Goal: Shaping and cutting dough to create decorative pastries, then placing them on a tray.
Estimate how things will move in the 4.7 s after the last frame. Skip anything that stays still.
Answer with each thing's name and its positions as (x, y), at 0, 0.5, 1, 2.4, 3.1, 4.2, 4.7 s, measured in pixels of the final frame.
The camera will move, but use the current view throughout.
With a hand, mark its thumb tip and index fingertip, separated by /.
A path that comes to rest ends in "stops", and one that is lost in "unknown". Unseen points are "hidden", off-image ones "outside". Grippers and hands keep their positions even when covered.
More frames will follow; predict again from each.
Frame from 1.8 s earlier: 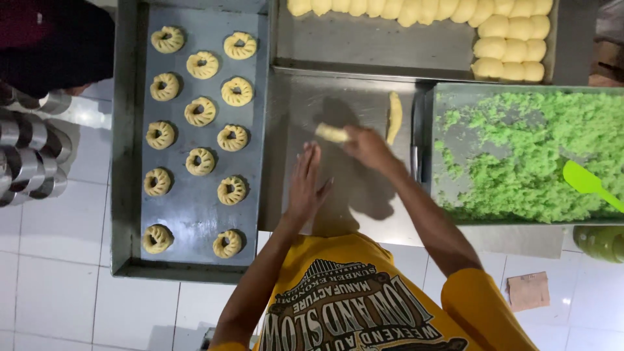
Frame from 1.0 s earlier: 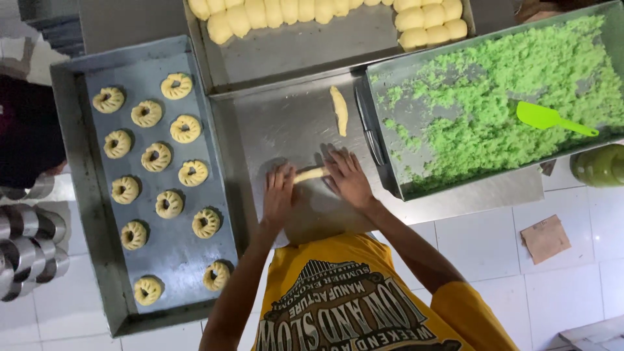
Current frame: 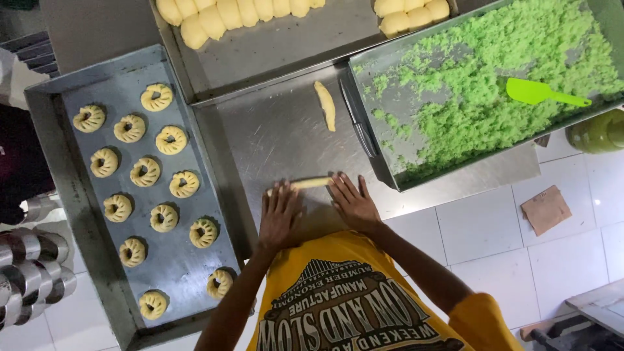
yellow dough piece: (306, 183) (299, 167) (296, 166) stops
kitchen knife: (355, 122) (355, 122) (355, 122) (304, 190) (304, 187) (316, 183) (319, 180)
left hand: (301, 211)/(295, 187) (263, 181)/(263, 174) (319, 190)/(310, 161) (268, 182)/(262, 177) (271, 182)/(266, 174) (270, 182)/(264, 173) (275, 184)/(261, 171)
right hand: (333, 203)/(331, 180) (340, 166)/(337, 160) (353, 148)/(349, 128) (321, 203)/(323, 192) (314, 194)/(320, 190) (326, 195)/(333, 186) (331, 192)/(338, 185)

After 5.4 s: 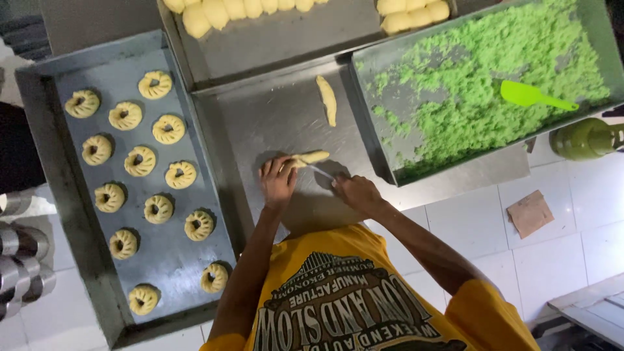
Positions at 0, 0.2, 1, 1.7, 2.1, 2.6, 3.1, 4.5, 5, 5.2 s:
yellow dough piece: (300, 160) (302, 161) (301, 158) (300, 160) (299, 160) (295, 160) (293, 160) (301, 171) stops
kitchen knife: (327, 175) (332, 176) (338, 174) (345, 173) (368, 178) (354, 115) (344, 105) stops
left hand: (295, 169)/(293, 162) (298, 171)/(296, 158) (307, 173)/(306, 158) (313, 175)/(315, 158) (313, 176)/(314, 157) (265, 187)/(255, 170) (265, 171)/(260, 169) (280, 191)/(257, 169) (262, 190)/(260, 182) (264, 192)/(260, 190)
right hand: (335, 186)/(343, 179) (340, 188)/(348, 179) (346, 184)/(356, 180) (354, 187)/(360, 175) (373, 191)/(373, 176) (352, 150)/(352, 131) (327, 155)/(327, 150) (331, 179)/(339, 153) (341, 174)/(341, 167) (348, 172)/(355, 171)

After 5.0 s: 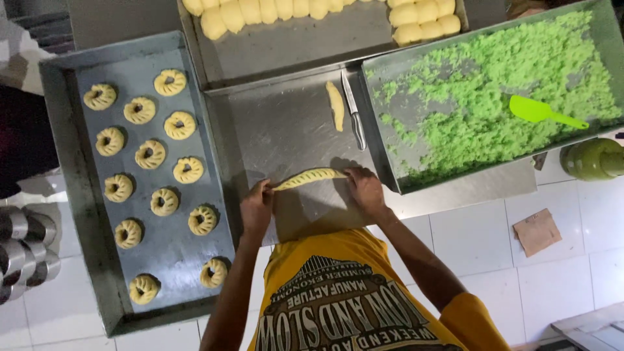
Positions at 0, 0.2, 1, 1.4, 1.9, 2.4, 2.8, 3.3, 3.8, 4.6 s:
yellow dough piece: (310, 175) (313, 173) (313, 191) (313, 189) (316, 187) (313, 190) (311, 189) (312, 187) (313, 186) (320, 187)
left hand: (270, 189)/(268, 181) (271, 191)/(267, 189) (290, 170)/(295, 174) (306, 168)/(308, 173) (306, 174)/(307, 174) (302, 172)/(299, 168) (303, 169)/(305, 172) (299, 170)/(305, 172) (302, 171)/(301, 166) (314, 182)/(311, 180)
right hand: (348, 178)/(348, 171) (355, 176)/(362, 177) (320, 165)/(318, 167) (311, 169)/(311, 164) (311, 167)/(310, 165) (317, 176)/(310, 168) (317, 182)/(314, 174) (312, 182)/(310, 171) (313, 179)/(315, 169) (321, 179)/(323, 169)

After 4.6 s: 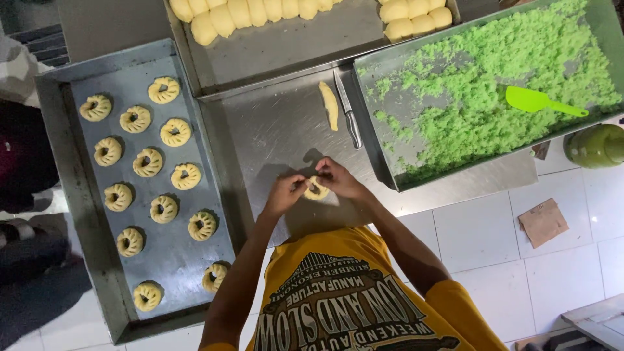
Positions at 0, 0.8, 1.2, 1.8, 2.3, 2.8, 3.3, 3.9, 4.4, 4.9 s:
yellow dough piece: (315, 188) (271, 209) (222, 232) (162, 255) (152, 249) (161, 265) stops
yellow dough piece: (330, 105) (330, 105) (330, 105) (330, 105) (330, 105) (330, 105) (330, 105) (315, 108) (300, 160) (297, 160)
left hand: (309, 183)/(306, 181) (256, 203)/(264, 206) (208, 236)/(215, 227) (161, 259)/(159, 251) (170, 253)/(150, 245) (178, 253)/(158, 248) (209, 217)/(174, 211) (301, 202)/(280, 181) (301, 167)/(299, 157) (291, 172)/(284, 156)
right hand: (316, 180)/(317, 170) (276, 194)/(272, 190) (235, 213)/(228, 215) (176, 243)/(171, 238) (170, 239)/(163, 236) (174, 241)/(160, 231) (311, 131)/(311, 112) (314, 108)/(316, 90) (315, 152)/(311, 148) (309, 167)/(308, 145)

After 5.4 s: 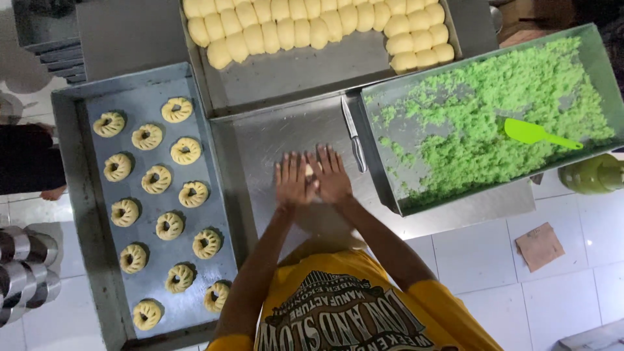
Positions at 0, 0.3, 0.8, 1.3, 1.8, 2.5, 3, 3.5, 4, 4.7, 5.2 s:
yellow dough piece: (309, 171) (308, 180) (306, 180) (300, 157) (301, 164) (305, 171) (302, 169) (306, 172) (307, 170) (308, 168) (319, 164)
left hand: (318, 184)/(302, 160) (307, 201)/(303, 178) (285, 189)/(286, 179) (310, 186)/(303, 157) (280, 174)/(279, 162) (289, 179)/(284, 165) (282, 188)/(282, 172) (284, 188)/(285, 174) (256, 193)/(247, 183) (304, 180)/(301, 158) (309, 174)/(305, 154)
right hand: (312, 180)/(312, 153) (321, 196)/(316, 174) (333, 180)/(329, 170) (322, 176)/(311, 155) (327, 163)/(324, 152) (326, 168)/(324, 153) (330, 174)/(323, 164) (328, 168)/(328, 159) (358, 168)/(357, 152) (318, 170)/(317, 156) (338, 167)/(333, 154)

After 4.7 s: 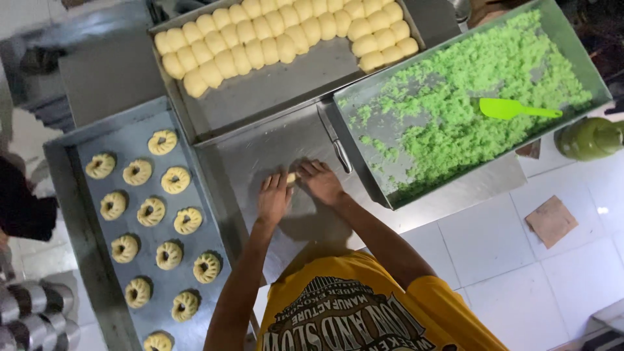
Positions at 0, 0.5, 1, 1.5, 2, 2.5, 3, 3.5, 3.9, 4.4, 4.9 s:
yellow dough piece: (292, 177) (301, 172) stops
kitchen knife: (334, 140) (334, 140) (337, 142) (345, 173) (318, 200) (307, 198) (310, 195) (312, 194) (315, 187) (317, 189) (321, 184)
left hand: (290, 190)/(284, 169) (294, 184)/(286, 164) (310, 194)/(297, 169) (321, 190)/(314, 165) (277, 184)/(270, 179) (277, 185)/(270, 180) (275, 187)/(270, 181) (278, 187)/(274, 180) (287, 182)/(276, 173) (291, 181)/(278, 170) (295, 179)/(288, 170)
right hand: (302, 179)/(299, 164) (320, 172)/(314, 161) (343, 164)/(344, 147) (346, 191)/(357, 181) (326, 210)/(328, 198) (317, 209)/(316, 194) (318, 206)/(319, 193) (320, 205)/(317, 189) (324, 201)/(319, 184) (330, 201)/(326, 186) (332, 195)/(331, 182)

